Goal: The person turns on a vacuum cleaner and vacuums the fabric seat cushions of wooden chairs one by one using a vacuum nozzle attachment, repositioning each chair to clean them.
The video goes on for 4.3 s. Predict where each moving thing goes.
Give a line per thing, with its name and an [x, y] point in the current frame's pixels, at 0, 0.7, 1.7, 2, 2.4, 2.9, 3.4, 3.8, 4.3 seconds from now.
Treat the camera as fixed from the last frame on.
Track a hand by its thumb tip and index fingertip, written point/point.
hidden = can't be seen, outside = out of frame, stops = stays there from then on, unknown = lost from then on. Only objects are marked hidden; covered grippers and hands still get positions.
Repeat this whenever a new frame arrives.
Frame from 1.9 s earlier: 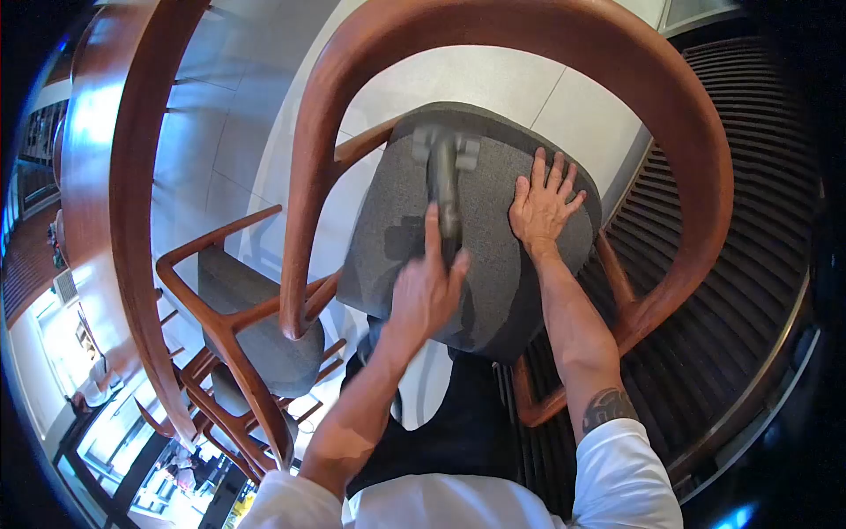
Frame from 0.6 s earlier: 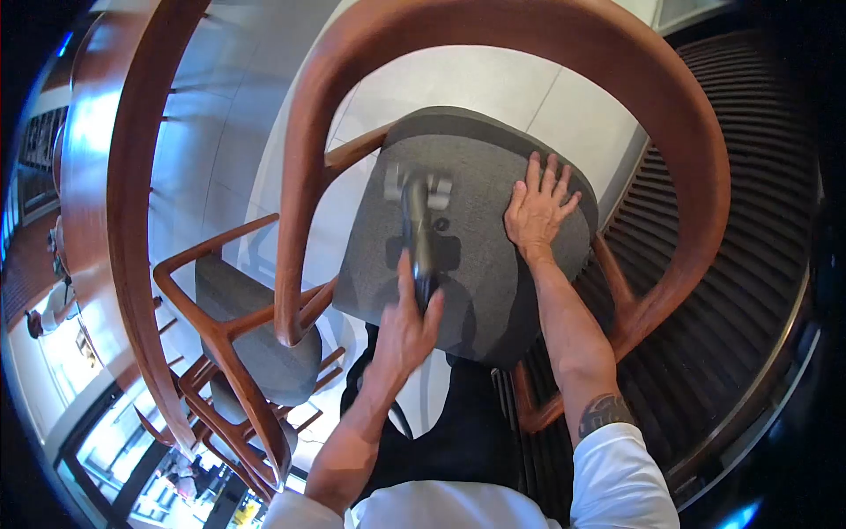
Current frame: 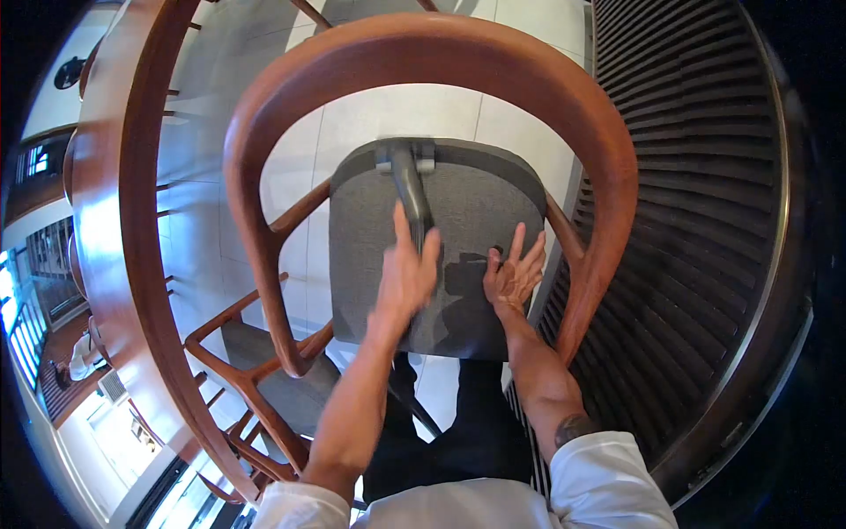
grey vacuum nozzle with hose: [411, 192] [491, 159] [536, 215] [504, 300] [434, 401] [416, 333] [386, 287] [343, 289] [318, 308]
wooden armchair with grey cushion: [439, 245] [439, 245] [439, 245] [437, 253] [437, 269] [437, 244] stops
left hand: [436, 232]/[396, 201] [506, 205]/[473, 174] [539, 280]/[510, 236] [514, 345]/[487, 307] [444, 432]/[419, 404] [430, 383]/[399, 353] [410, 348]/[377, 317] [377, 341]/[342, 313] [349, 350]/[330, 330]
right hand: [494, 247]/[522, 224] [495, 249]/[524, 224] [573, 322]/[606, 298] [579, 327]/[608, 304] [583, 334]/[607, 310] [480, 292]/[489, 265] [449, 268]/[460, 241] [444, 266]/[454, 239] unknown

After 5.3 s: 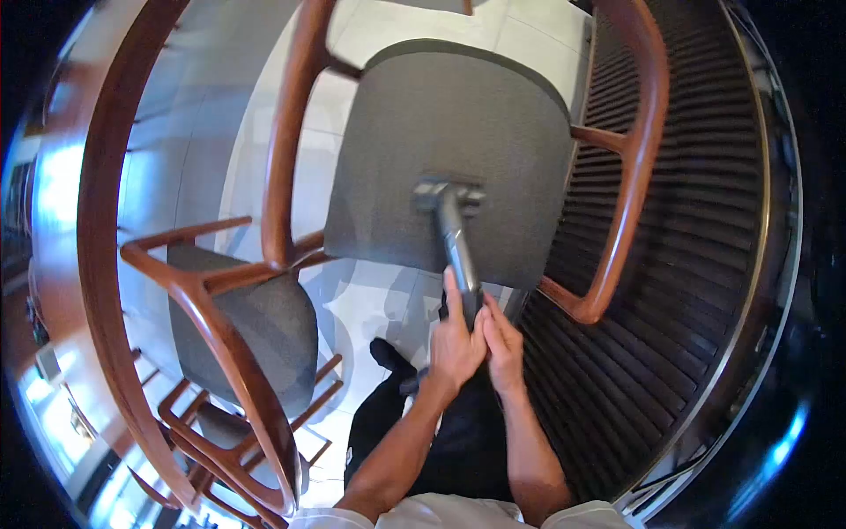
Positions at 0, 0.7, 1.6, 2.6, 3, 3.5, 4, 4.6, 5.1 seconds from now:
grey vacuum nozzle with hose: [455, 238] [537, 143] [555, 85] [523, 380] [529, 393] [547, 244] [545, 219] [537, 241] [531, 270]
wooden armchair with grey cushion: [449, 161] [449, 161] [449, 161] [498, 157] [492, 164] [421, 163] stops
left hand: [485, 312]/[445, 272] [471, 107]/[463, 71] [471, 113]/[465, 74] [636, 189]/[622, 136] [617, 204]/[608, 159] [493, 170]/[496, 135] [511, 171]/[518, 142] [505, 172]/[508, 141] [506, 170]/[508, 133]
right hand: [490, 311]/[484, 295] [526, 196]/[549, 173] [558, 132]/[573, 119] [521, 439]/[537, 413] [531, 443]/[539, 424] [558, 286]/[549, 272] [557, 263]/[546, 251] [552, 277]/[544, 263] [550, 308]/[537, 296]

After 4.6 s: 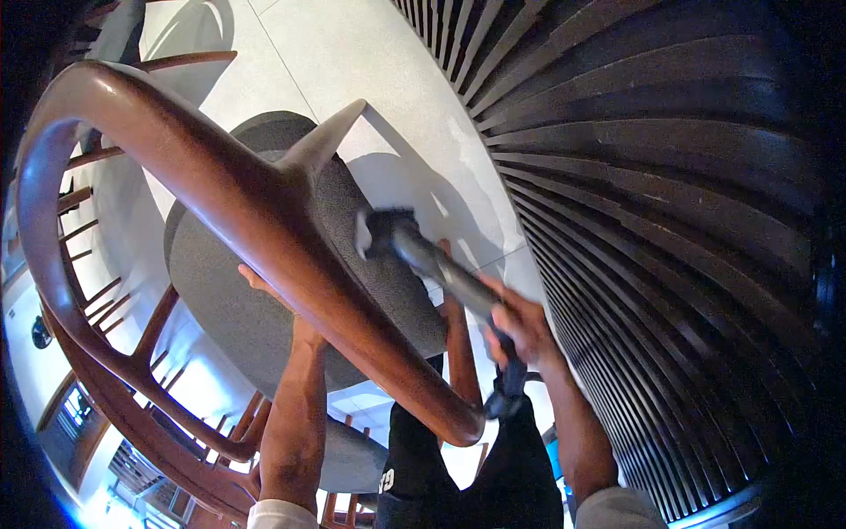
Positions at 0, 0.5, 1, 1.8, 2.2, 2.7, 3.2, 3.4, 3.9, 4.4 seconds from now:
grey vacuum nozzle with hose: [434, 264] [462, 300] [582, 420] [351, 297] [354, 289] [350, 292] [330, 330] [341, 345] [338, 350] [308, 374]
wooden armchair with grey cushion: [288, 264] [288, 264] [233, 308] [226, 238] stops
left hand: [310, 236]/[268, 210] [314, 225]/[260, 203] [375, 356]/[285, 279] [233, 250]/[206, 215] [219, 228]/[193, 197] [197, 220]/[170, 207] [209, 260]/[185, 239] [206, 259]/[184, 237] [209, 269]/[187, 243] [205, 280]/[180, 256]
right hand: [491, 301]/[476, 271] [519, 344]/[505, 315] [598, 482]/[605, 443] [391, 376]/[399, 332] [401, 357]/[401, 322] [401, 335]/[395, 307] [393, 354]/[380, 335] [394, 365]/[382, 346] [387, 365]/[370, 350] [369, 386]/[347, 373]

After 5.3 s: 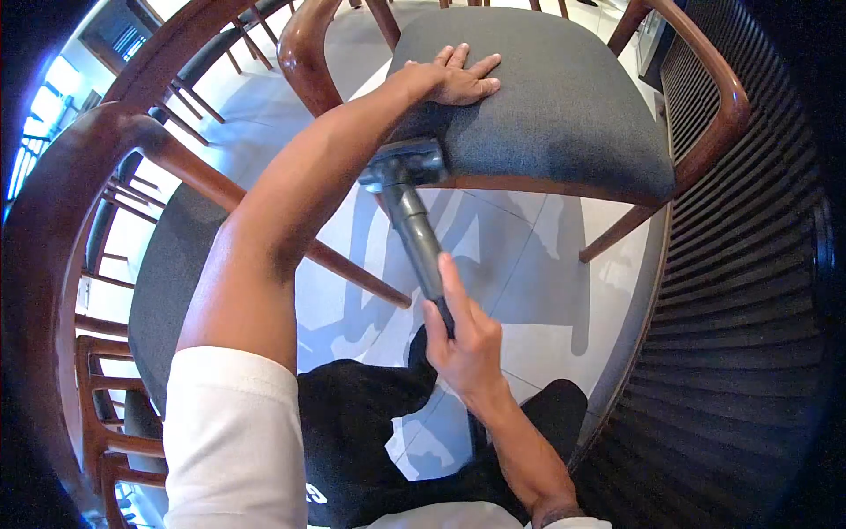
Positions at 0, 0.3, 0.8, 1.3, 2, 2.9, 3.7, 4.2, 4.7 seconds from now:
grey vacuum nozzle with hose: [412, 222] [411, 225] [426, 244] [490, 238] [591, 245] [663, 196] [619, 15] outside outside
right hand: [428, 321]/[450, 271] [427, 322]/[448, 273] [437, 324]/[459, 281] [490, 330]/[524, 290] [585, 322]/[618, 288] [662, 280]/[682, 248] [640, 22]/[648, 35] outside outside

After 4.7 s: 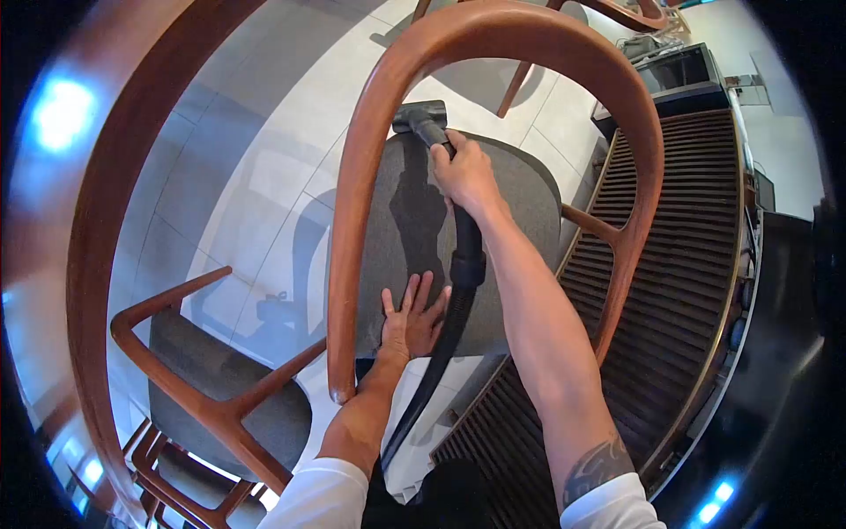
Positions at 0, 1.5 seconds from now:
grey vacuum nozzle with hose: [431, 134] [421, 334]
left hand: [438, 324]/[446, 291] [429, 460]/[426, 455]
right hand: [440, 155]/[446, 148] [440, 350]/[438, 324]

